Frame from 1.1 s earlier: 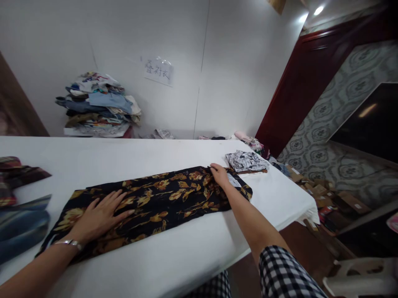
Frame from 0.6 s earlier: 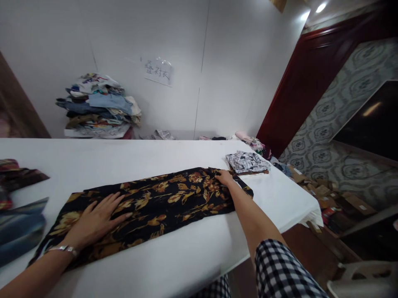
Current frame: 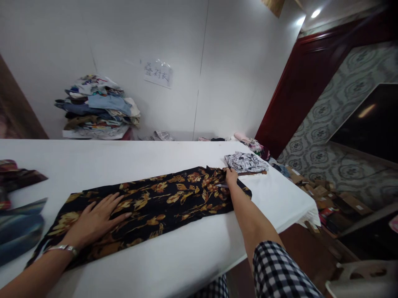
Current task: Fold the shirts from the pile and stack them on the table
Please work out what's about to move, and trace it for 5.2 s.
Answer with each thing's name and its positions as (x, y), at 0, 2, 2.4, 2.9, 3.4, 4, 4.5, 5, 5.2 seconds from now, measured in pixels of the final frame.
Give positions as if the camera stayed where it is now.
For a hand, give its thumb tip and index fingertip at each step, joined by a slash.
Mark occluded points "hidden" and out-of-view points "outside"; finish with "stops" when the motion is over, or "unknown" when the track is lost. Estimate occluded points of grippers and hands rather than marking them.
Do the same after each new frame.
black and gold floral shirt: (155, 205) (187, 200) (197, 199) (196, 198) (150, 214) (177, 205) (176, 205) (152, 231) (155, 229)
right hand: (226, 169)/(224, 171) (183, 200)/(180, 187) (189, 193)/(185, 182) (187, 192)/(184, 185) (184, 198)/(178, 192) (192, 190)/(186, 187) (177, 212)/(169, 205) (207, 229)/(204, 223) (215, 218)/(219, 204)

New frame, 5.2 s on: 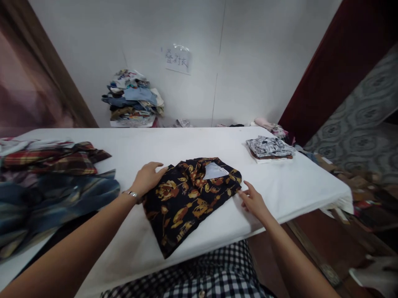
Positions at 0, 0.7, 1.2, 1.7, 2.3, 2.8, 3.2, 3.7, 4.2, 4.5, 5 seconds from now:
black and gold floral shirt: (189, 195) (190, 199) (189, 199) (187, 197) (190, 197) (193, 195) (191, 197) (184, 195) (197, 137) (196, 193) (195, 193)
left hand: (166, 168)/(163, 166) (201, 157)/(198, 156) (208, 156)/(205, 158) (189, 152)/(185, 153) (171, 173)/(164, 166) (185, 174)/(181, 163) (188, 174)/(186, 173) (188, 171)/(189, 170) (179, 138)/(180, 129) (175, 219)/(180, 216) (166, 181)/(167, 183)
right hand: (238, 191)/(241, 182) (237, 179)/(240, 174) (236, 179)/(240, 173) (237, 180)/(241, 173) (235, 193)/(236, 185) (206, 213)/(219, 195) (208, 211)/(224, 193) (198, 203)/(209, 188) (227, 154)/(236, 134) (227, 215)/(223, 193) (229, 185)/(234, 174)

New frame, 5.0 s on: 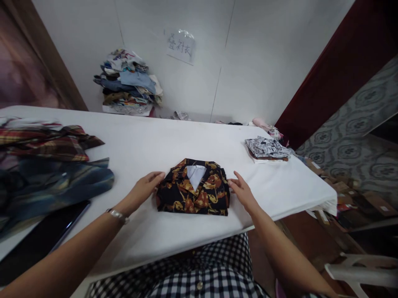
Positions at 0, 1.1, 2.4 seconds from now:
left hand: (165, 174)/(165, 176) (179, 174)/(173, 176) (182, 214)/(192, 194)
right hand: (229, 182)/(233, 172) (219, 174)/(220, 168) (224, 204)/(221, 191)

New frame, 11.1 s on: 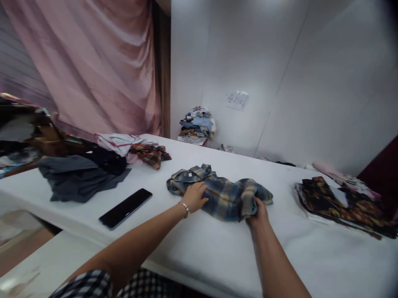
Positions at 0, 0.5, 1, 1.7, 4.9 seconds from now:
blue and beige plaid shirt: (221, 195) (231, 195) (213, 198) (209, 202) (221, 200)
left hand: (206, 200)/(208, 189) (193, 175)/(193, 177) (189, 211)/(194, 197) (203, 210)/(203, 214) (254, 164)/(257, 160)
right hand: (250, 196)/(249, 197) (293, 202)/(287, 198) (273, 198)/(271, 191) (217, 213)/(213, 198) (276, 209)/(278, 201)

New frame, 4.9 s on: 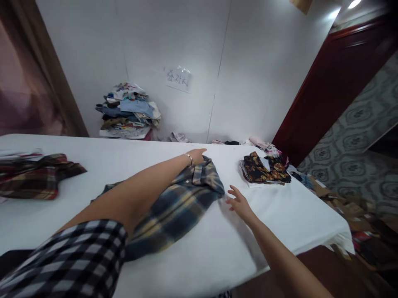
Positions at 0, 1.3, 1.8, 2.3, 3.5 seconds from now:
blue and beige plaid shirt: (174, 207) (178, 190) (186, 185) (173, 207) (167, 208)
left hand: (204, 156)/(206, 151) (211, 222)/(215, 216) (168, 200)/(174, 198) (152, 270)/(148, 273) (155, 186)/(156, 181)
right hand: (227, 195)/(228, 186) (211, 218)/(207, 206) unknown

